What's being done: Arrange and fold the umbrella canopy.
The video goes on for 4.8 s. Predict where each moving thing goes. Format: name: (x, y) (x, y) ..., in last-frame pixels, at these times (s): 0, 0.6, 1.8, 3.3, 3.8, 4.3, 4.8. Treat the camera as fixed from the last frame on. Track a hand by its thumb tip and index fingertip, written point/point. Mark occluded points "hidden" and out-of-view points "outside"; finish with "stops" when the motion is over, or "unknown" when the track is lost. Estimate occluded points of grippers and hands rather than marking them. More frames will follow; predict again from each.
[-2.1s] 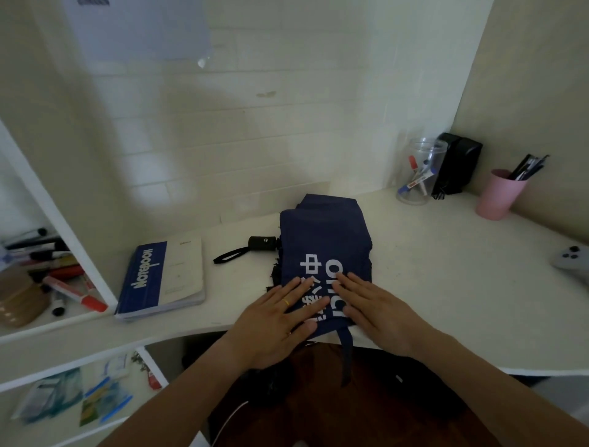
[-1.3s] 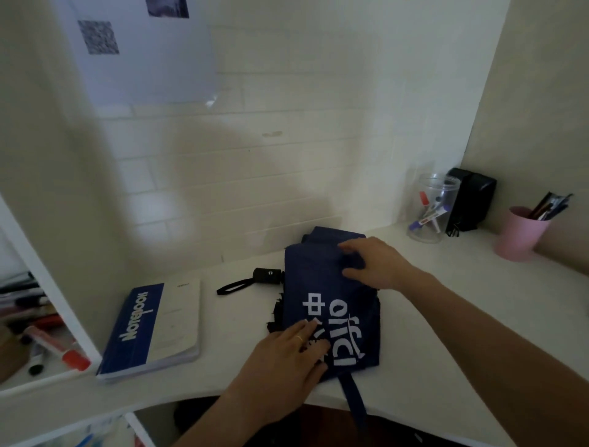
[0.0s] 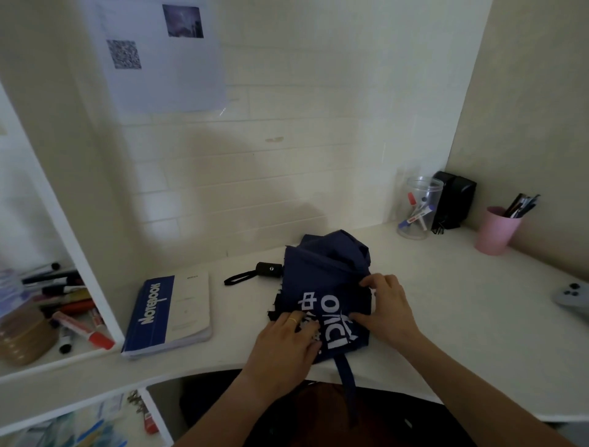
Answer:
navy blue folding umbrella: (324, 289) (324, 289) (323, 299) (326, 303) (326, 303) (323, 302) (325, 306)
left hand: (320, 341)/(318, 326) (305, 260)/(292, 263) (280, 304)/(281, 311) (298, 349)/(288, 350) (290, 337)/(281, 319) (283, 326)/(281, 327) (243, 326)/(261, 306)
right hand: (349, 319)/(362, 287) (357, 283)/(364, 272) (340, 355)/(366, 315) (362, 339)/(357, 333) (357, 350)/(373, 289) (360, 330)/(357, 325) (352, 355)/(343, 356)

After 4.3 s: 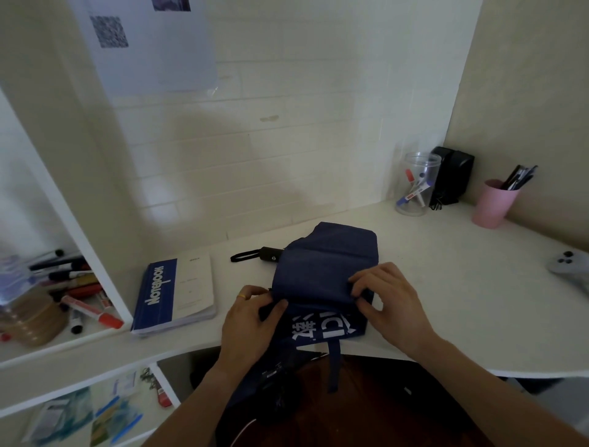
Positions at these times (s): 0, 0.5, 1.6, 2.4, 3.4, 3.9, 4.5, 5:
navy blue folding umbrella: (323, 277) (325, 280) (327, 262) (325, 265) (324, 265) (326, 266) (325, 267) (325, 272)
left hand: (285, 301)/(283, 303) (246, 303)/(263, 282) (310, 305)/(311, 289) (316, 309)/(324, 279) (282, 303)/(286, 290) (293, 301)/(293, 295) (323, 313)/(322, 278) (301, 322)/(300, 281)
right hand: (359, 302)/(357, 297) (352, 325)/(343, 327) (339, 298)/(328, 270) (356, 218)/(368, 227) (340, 315)/(337, 307) (350, 317)/(340, 318) (330, 302)/(329, 273) (352, 219)/(372, 208)

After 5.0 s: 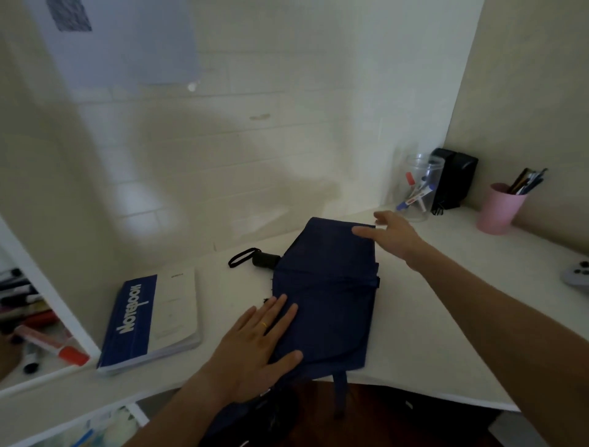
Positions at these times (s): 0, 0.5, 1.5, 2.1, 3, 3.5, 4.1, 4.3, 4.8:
navy blue folding umbrella: (325, 290) (321, 291) (323, 305) (323, 309) (325, 311) (334, 309) (333, 313) (334, 318) (335, 327)
left hand: (300, 351)/(297, 302) (300, 354)/(295, 303) (326, 325)/(334, 291) (324, 353)/(327, 315) (324, 343)/(333, 310) (334, 340)/(343, 308) (332, 348)/(343, 316) (329, 367)/(339, 330) (334, 374)/(344, 346)
right hand: (354, 229)/(374, 216) (348, 254)/(349, 248) (343, 348)/(336, 345) (341, 348)/(339, 305) (340, 292)/(339, 287) (353, 289)/(345, 274) (345, 301)/(348, 286) (348, 308)/(347, 292) (358, 319)/(345, 308)

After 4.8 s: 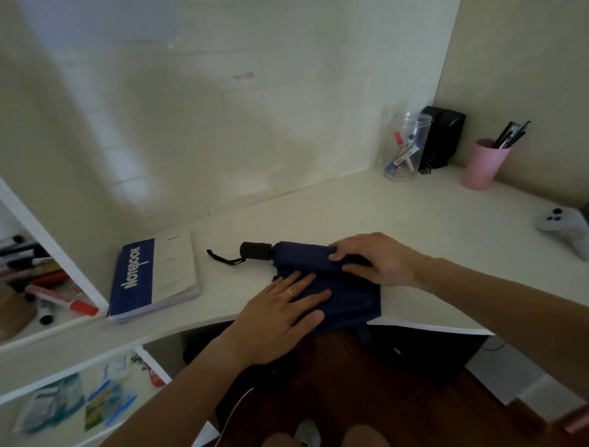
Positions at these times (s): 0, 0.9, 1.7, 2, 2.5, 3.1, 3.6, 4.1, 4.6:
navy blue folding umbrella: (322, 273) (332, 274) (336, 277) (338, 272) (345, 273) (365, 272) (365, 279) (361, 280) (360, 280)
left hand: (320, 310)/(330, 288) (327, 268)/(323, 246) (328, 275)/(330, 252) (346, 270)/(334, 255) (349, 279)/(342, 261) (370, 277)/(362, 249) (369, 290)/(364, 267) (366, 292)/(363, 269) (364, 290)/(362, 267)
right hand: (343, 266)/(332, 257) (361, 264)/(347, 247) (365, 269)/(357, 253) (374, 270)/(364, 260) (389, 333)/(395, 304) (391, 334)/(386, 324) (395, 285)/(390, 280) (392, 279)/(391, 272) (386, 272)/(381, 264)

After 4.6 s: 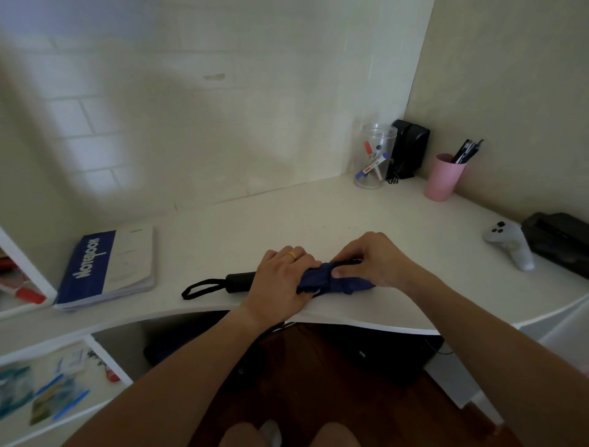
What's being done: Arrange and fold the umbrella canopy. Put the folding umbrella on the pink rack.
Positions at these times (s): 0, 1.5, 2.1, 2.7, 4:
navy blue folding umbrella: (311, 279) (309, 204) (320, 188) (526, 349) outside
left hand: (314, 289)/(314, 267) (307, 114)/(306, 122) (386, 183)/(366, 188) (442, 307)/(412, 277) outside
right hand: (335, 273)/(332, 265) (334, 246)/(319, 219) (385, 247)/(389, 233) outside outside

